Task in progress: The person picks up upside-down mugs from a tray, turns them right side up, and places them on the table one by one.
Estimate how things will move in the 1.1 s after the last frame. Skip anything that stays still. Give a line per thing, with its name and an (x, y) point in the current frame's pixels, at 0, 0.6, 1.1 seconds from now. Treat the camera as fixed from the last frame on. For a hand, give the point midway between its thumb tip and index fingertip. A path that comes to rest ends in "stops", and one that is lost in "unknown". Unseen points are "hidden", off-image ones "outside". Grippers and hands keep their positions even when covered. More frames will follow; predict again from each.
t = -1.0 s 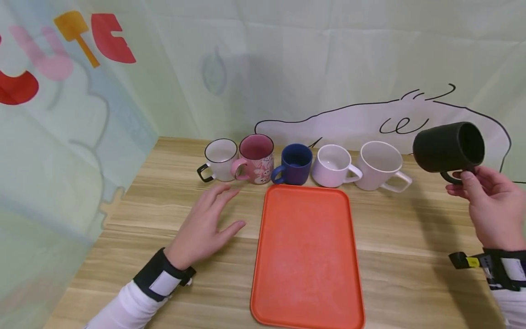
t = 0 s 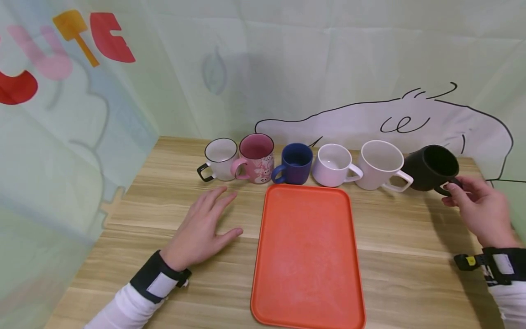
black mug: (431, 169) (424, 174) (422, 176)

